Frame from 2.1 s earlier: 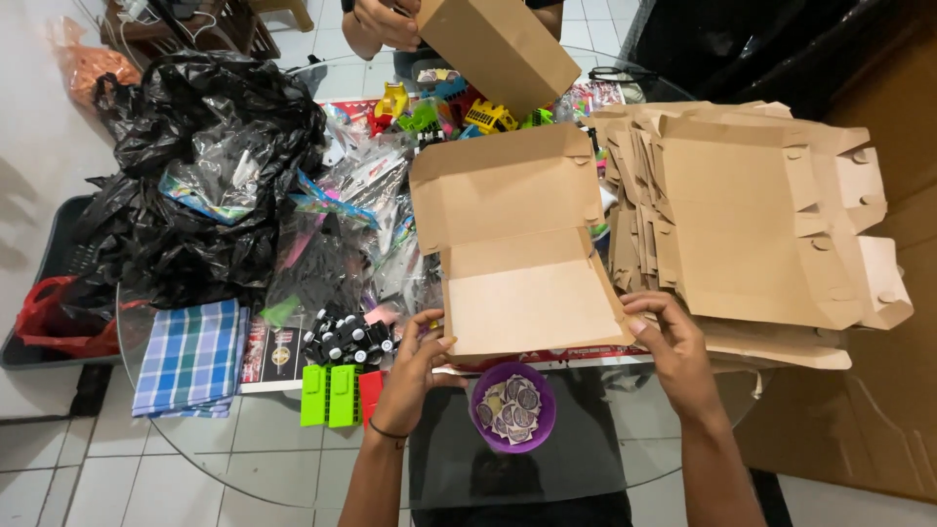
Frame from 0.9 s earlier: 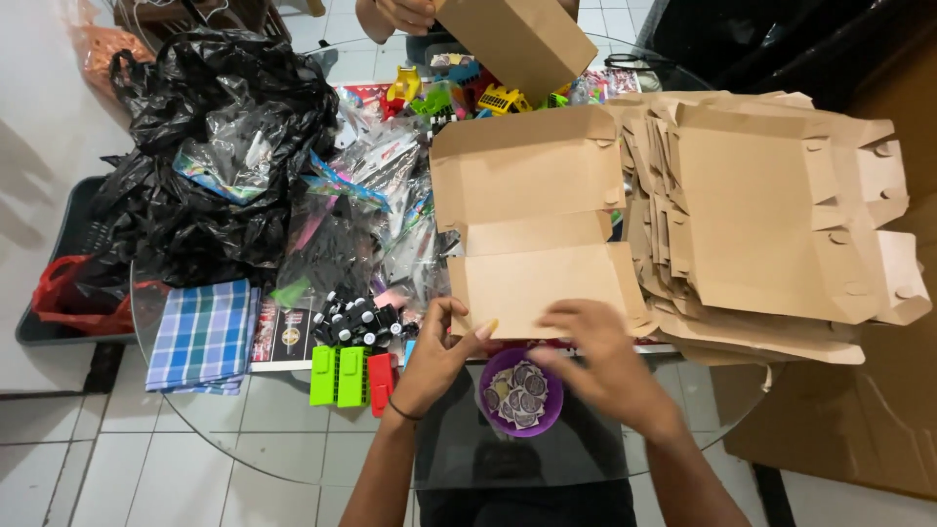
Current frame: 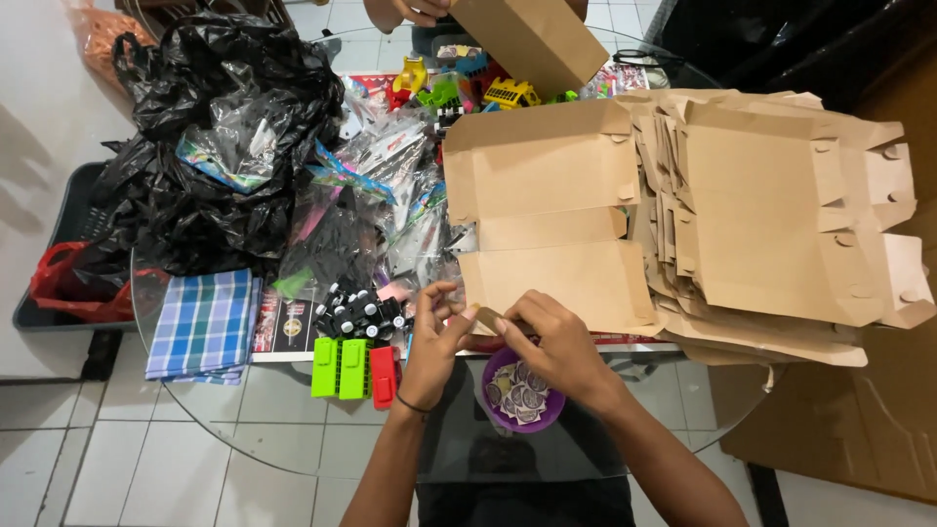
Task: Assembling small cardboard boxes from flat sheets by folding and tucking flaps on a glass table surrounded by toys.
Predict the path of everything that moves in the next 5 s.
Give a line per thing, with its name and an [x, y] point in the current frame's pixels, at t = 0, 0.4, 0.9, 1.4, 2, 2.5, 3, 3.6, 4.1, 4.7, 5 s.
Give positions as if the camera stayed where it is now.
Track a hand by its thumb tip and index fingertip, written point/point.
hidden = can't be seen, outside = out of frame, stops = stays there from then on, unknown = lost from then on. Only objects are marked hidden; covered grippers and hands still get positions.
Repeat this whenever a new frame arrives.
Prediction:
brown cardboard box blank: [546, 224] [547, 223] [562, 292] [553, 299] [500, 237] [509, 243] [529, 235] [526, 237] [533, 233] stops
left hand: [470, 308]/[454, 283] [461, 302]/[463, 290] [393, 291]/[456, 296] [399, 309]/[441, 272] [463, 319]/[439, 285] [465, 329]/[440, 287] [434, 308]/[428, 291] [458, 312]/[450, 303] [458, 310]/[450, 302] [478, 318]/[466, 301] [484, 327]/[468, 300]
right hand: [497, 325]/[504, 328] [524, 345]/[518, 327] [669, 371]/[655, 360] [727, 284]/[728, 277] [619, 245]/[598, 238] [594, 302]/[598, 259] [624, 264]/[597, 248] [589, 284]/[589, 259] [485, 348]/[491, 344] [494, 325]/[495, 326] [498, 325]/[489, 321]

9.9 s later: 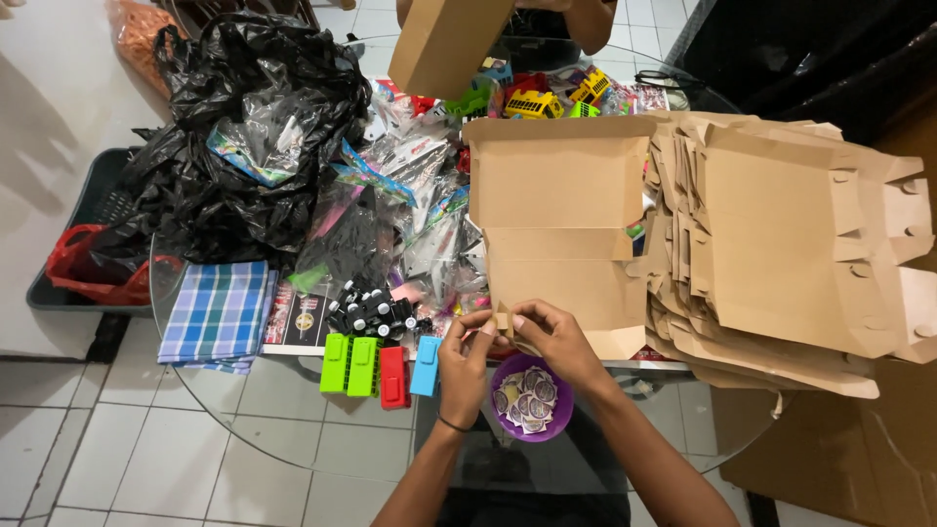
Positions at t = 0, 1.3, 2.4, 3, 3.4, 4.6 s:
left hand: [494, 323]/[493, 313] [519, 329]/[484, 287] [470, 331]/[459, 277] [497, 334]/[494, 283] [483, 348]/[490, 320] [473, 339]/[475, 341]
right hand: [511, 320]/[504, 313] [515, 321]/[502, 317] [634, 299]/[653, 279] [633, 307]/[644, 276] [636, 312]/[648, 278] [617, 349]/[615, 338]

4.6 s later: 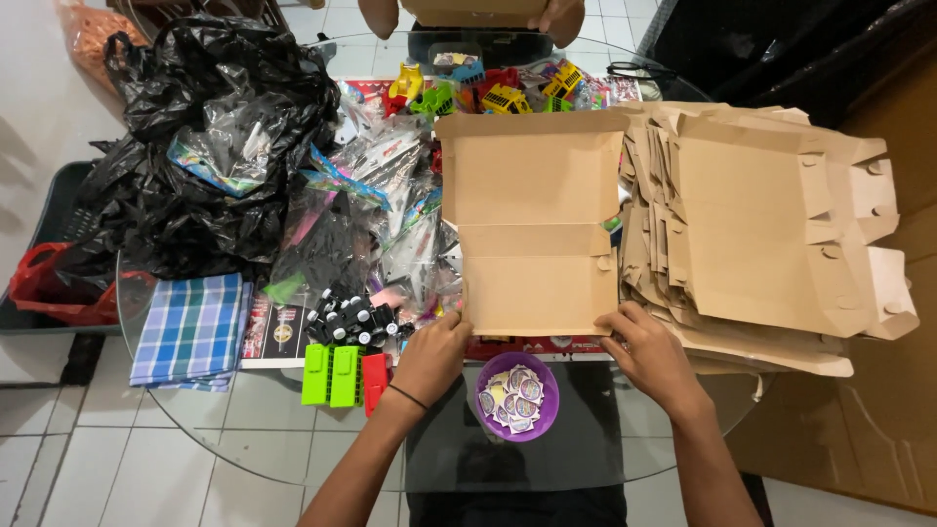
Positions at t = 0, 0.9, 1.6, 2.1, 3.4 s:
purple bowl of stickers: [517, 397] [517, 397] [518, 398] [517, 417] [519, 419]
left hand: [458, 341]/[461, 343] [460, 340]/[465, 341] [461, 329]/[466, 331] [463, 329]/[469, 325] [465, 327]/[471, 317]
right hand: [603, 343]/[601, 332] [595, 347]/[602, 305] [523, 368]/[526, 357] [532, 383]/[526, 373] [526, 377]/[509, 337]

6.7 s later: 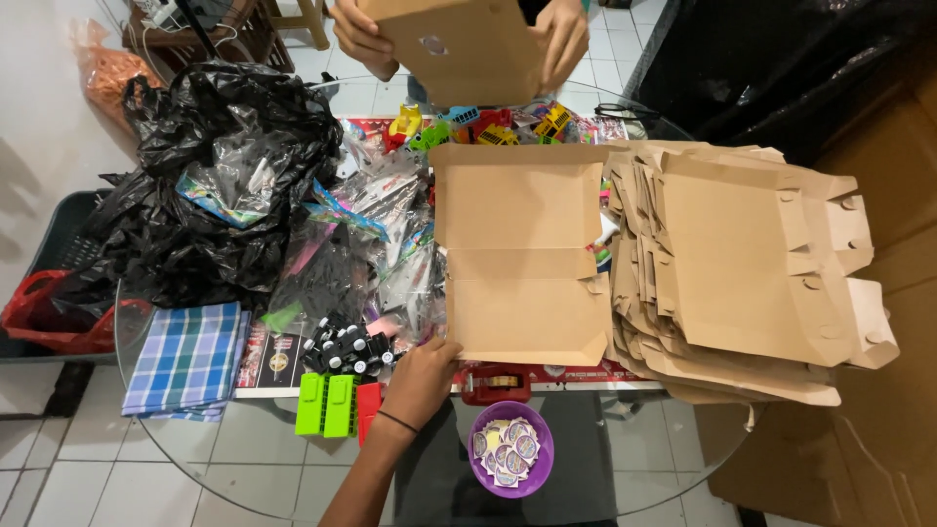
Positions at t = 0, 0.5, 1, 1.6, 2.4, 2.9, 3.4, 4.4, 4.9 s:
left hand: [456, 362]/[461, 360] [455, 363]/[460, 359] [443, 365]/[454, 368] [446, 372]/[454, 374] [457, 362]/[458, 362] [454, 361]/[458, 365] [462, 364]/[468, 329] [574, 372]/[593, 361] [568, 366]/[586, 354]

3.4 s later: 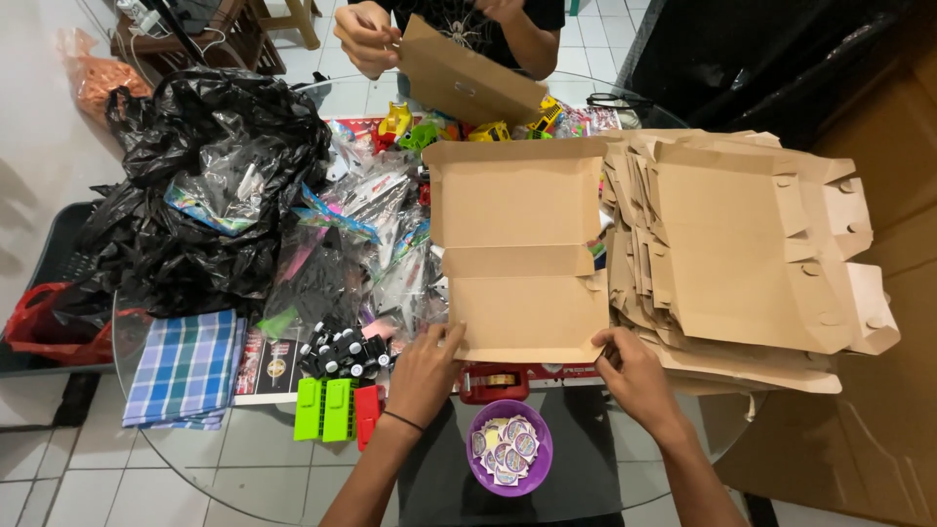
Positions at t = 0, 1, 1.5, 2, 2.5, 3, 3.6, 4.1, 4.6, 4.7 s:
left hand: [459, 365]/[463, 330] [571, 369]/[590, 357] [566, 363]/[583, 350] [584, 359]/[584, 353] [585, 363]/[586, 351] [582, 356]/[584, 346] [581, 359]/[582, 336] stops
right hand: [601, 360]/[596, 344] [601, 360]/[594, 327] [601, 346]/[596, 334] [605, 347]/[616, 323] [599, 347]/[603, 328] [588, 353]/[593, 329] stops

